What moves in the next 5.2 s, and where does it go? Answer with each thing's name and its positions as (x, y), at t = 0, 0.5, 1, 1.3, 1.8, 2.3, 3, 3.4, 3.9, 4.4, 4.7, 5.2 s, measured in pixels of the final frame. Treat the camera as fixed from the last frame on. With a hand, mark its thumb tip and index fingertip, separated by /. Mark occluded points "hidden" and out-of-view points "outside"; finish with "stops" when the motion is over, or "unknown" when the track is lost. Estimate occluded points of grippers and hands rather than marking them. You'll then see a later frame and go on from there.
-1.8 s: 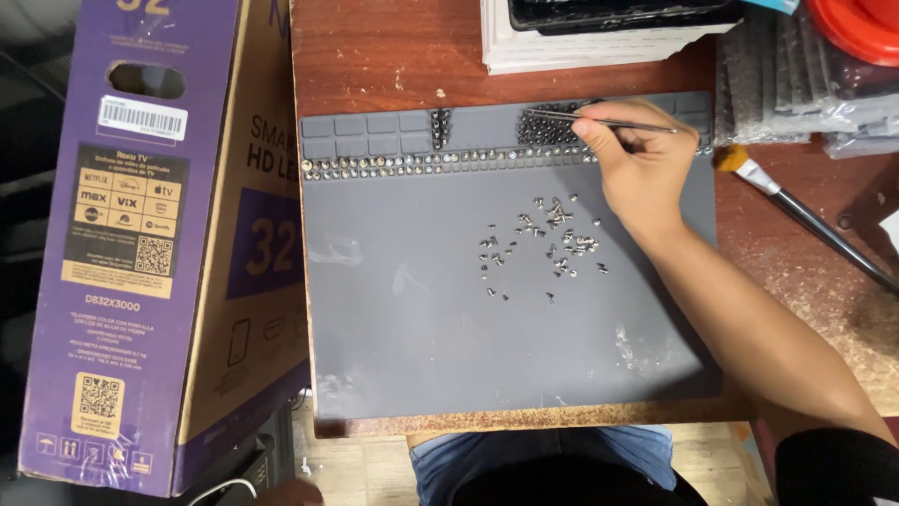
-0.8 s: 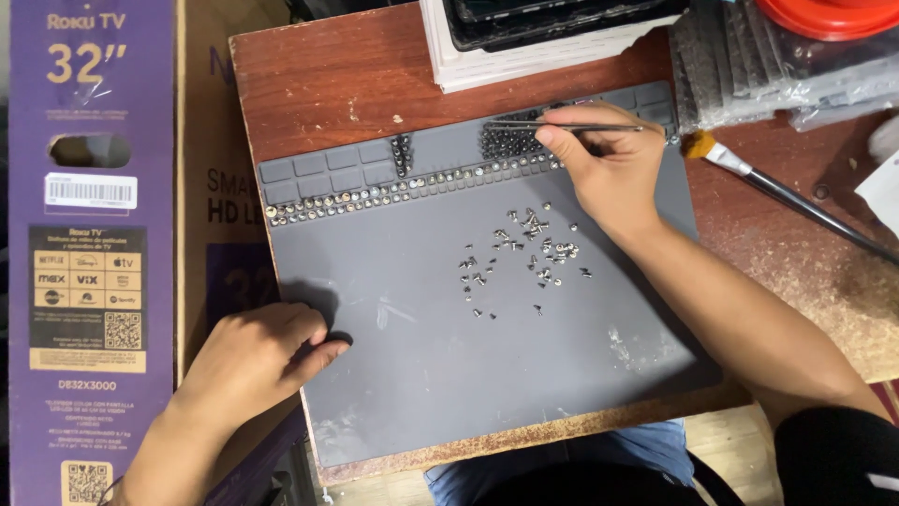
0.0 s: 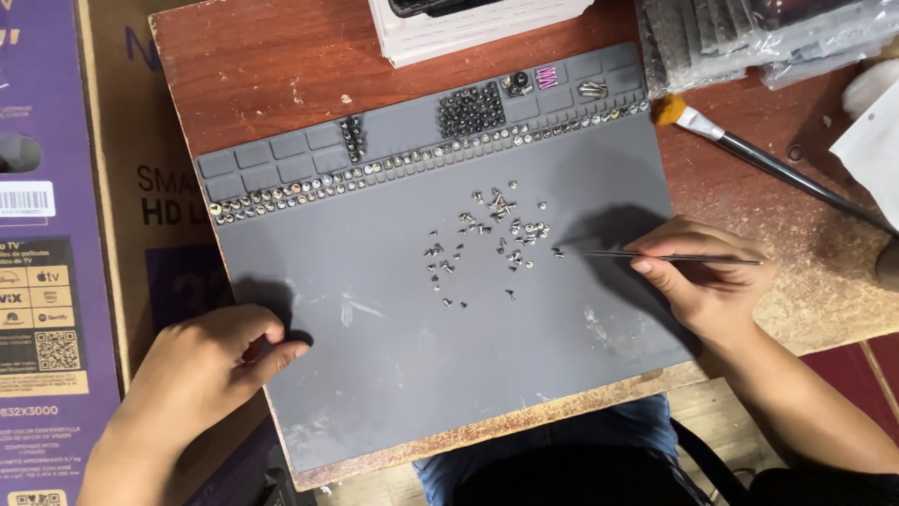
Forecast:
metal tweezers: (663, 256) (658, 260) (664, 258) (662, 259) (663, 234) (526, 108) (512, 116) (515, 116) (624, 198) (638, 241) (644, 238) (637, 241)
small dark screw: (556, 250) (556, 250) (556, 250) (562, 247) (513, 177) (458, 99) (452, 109) hidden hidden hidden hidden hidden
right hand: (633, 261)/(642, 256) (626, 263)/(636, 259) (628, 261)/(640, 252) (626, 262)/(637, 251) (623, 228)/(631, 232) (488, 106)/(502, 95) (478, 113)/(489, 104) (480, 112)/(493, 106) (575, 196)/(581, 195) (604, 240)/(613, 239) (609, 236)/(620, 237) (601, 243)/(610, 241)

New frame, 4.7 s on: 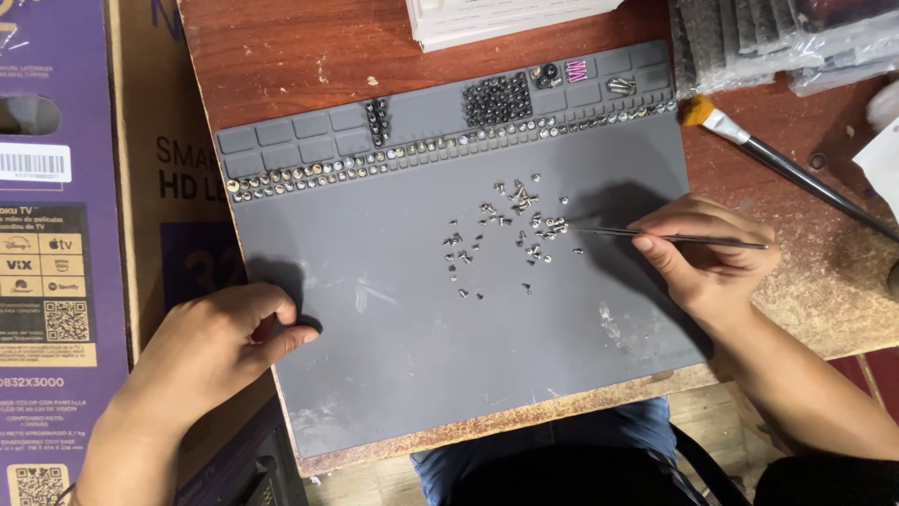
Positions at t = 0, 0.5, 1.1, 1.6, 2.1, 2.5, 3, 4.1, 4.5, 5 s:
metal tweezers: (669, 238) (662, 240) (669, 235) (672, 238) (670, 239) (667, 238) (658, 172) (547, 104) (573, 109) (645, 305)
right hand: (633, 234)/(644, 235) (624, 240)/(634, 238) (629, 230)/(640, 233) (633, 234)/(642, 235) (631, 235)/(643, 235) (628, 234)/(641, 237) (610, 162)/(616, 166) (513, 95)/(523, 102) (537, 107)/(545, 111) (608, 304)/(612, 300)

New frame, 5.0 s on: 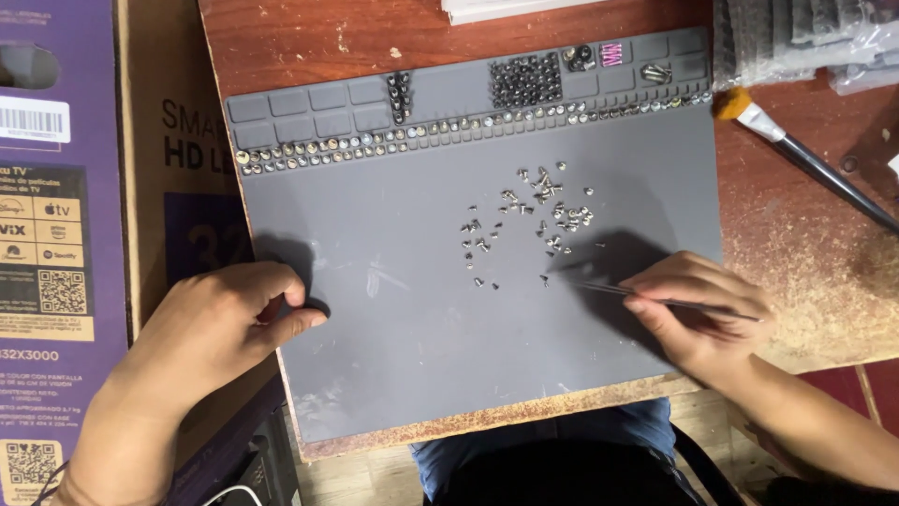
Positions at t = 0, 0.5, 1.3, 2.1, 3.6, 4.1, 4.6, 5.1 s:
metal tweezers: (669, 302) (644, 309) (648, 313) (647, 309) (651, 304) (651, 304) (653, 291) (655, 293)
right hand: (629, 299)/(634, 295) (612, 308)/(622, 300) (614, 309)/(625, 300) (612, 309)/(622, 299) (618, 303)/(625, 294) (616, 301)/(625, 294) (623, 290)/(630, 282) (623, 288)/(631, 284)

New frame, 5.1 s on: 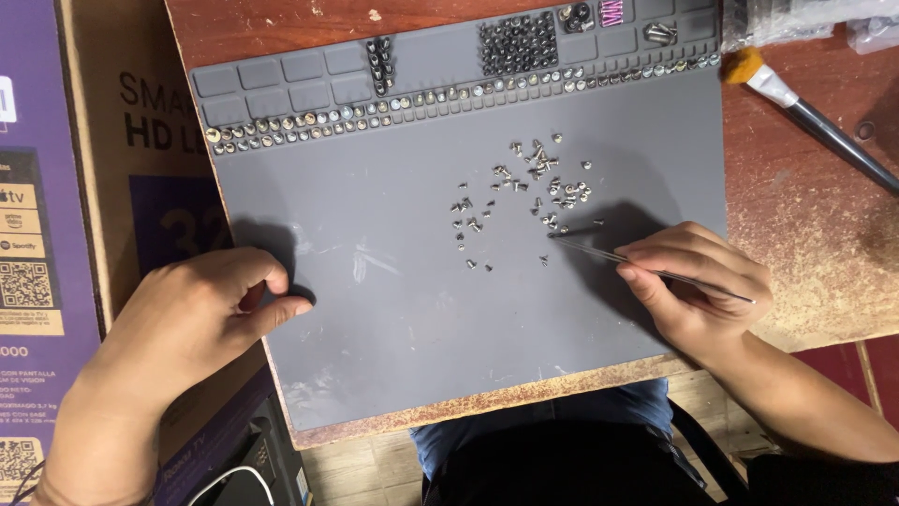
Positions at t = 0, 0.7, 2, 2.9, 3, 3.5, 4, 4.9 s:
metal tweezers: (656, 271) (656, 272) (561, 51) (564, 52) (565, 54) (626, 88) (647, 278) (619, 108)
small dark screw: (551, 235) (551, 237) (466, 39) (469, 40) (470, 41) hidden hidden hidden
right hand: (622, 266)/(630, 262) (623, 268)/(634, 262) (516, 43)/(531, 35) (527, 41)/(539, 52) (527, 41)/(540, 53) (576, 86)/(585, 87) (612, 282)/(625, 270) (570, 99)/(578, 108)

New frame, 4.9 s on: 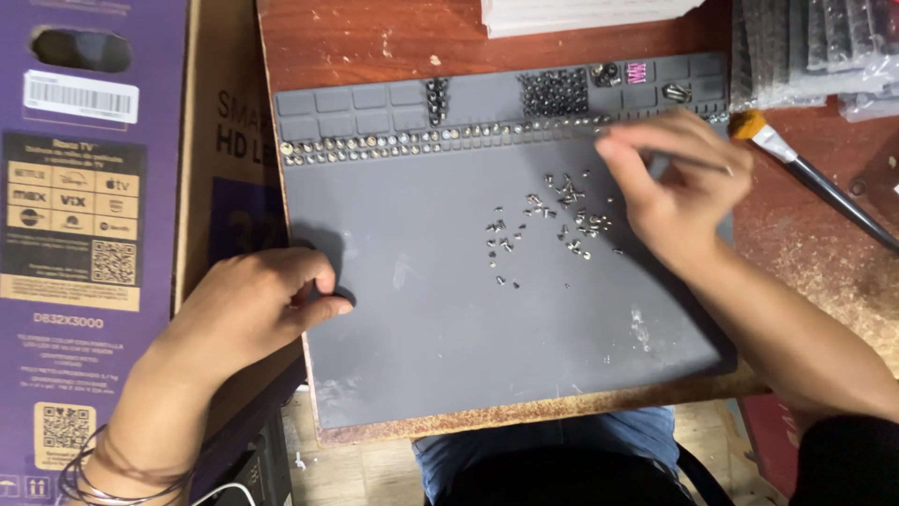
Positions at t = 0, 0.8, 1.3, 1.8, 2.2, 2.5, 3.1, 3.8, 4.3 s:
metal tweezers: (649, 150) (606, 103) (609, 103) (615, 323) (600, 325) (606, 328) (636, 133) (604, 110) (608, 109)
small dark screw: (515, 285) (515, 285) (515, 285) (515, 285) (518, 286) (522, 287) (515, 196) (509, 100) (516, 99)
right hand: (605, 140)/(612, 149) (572, 92)/(582, 101) (579, 93)/(590, 96) (582, 322)/(591, 311) (569, 321)/(575, 312) (576, 321)/(582, 314) (597, 127)/(603, 131) (572, 99)/(580, 105) (573, 99)/(584, 104)

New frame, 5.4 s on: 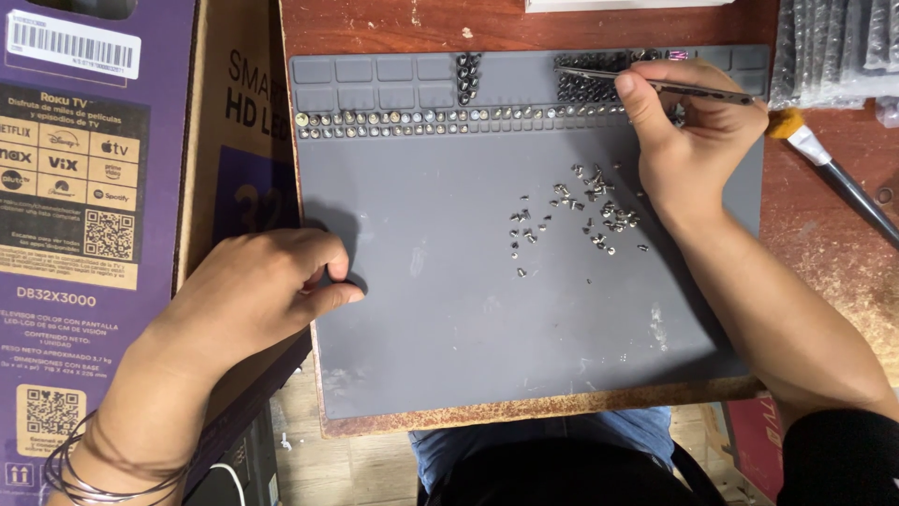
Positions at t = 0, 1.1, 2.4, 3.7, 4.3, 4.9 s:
metal tweezers: (656, 84) (660, 87) (652, 91) (655, 89) (775, 166) (781, 165)
right hand: (624, 70)/(633, 74) (627, 72)/(637, 77) (616, 75)/(625, 81) (624, 74)/(633, 81) (733, 145)/(743, 148) (752, 144)/(762, 149)

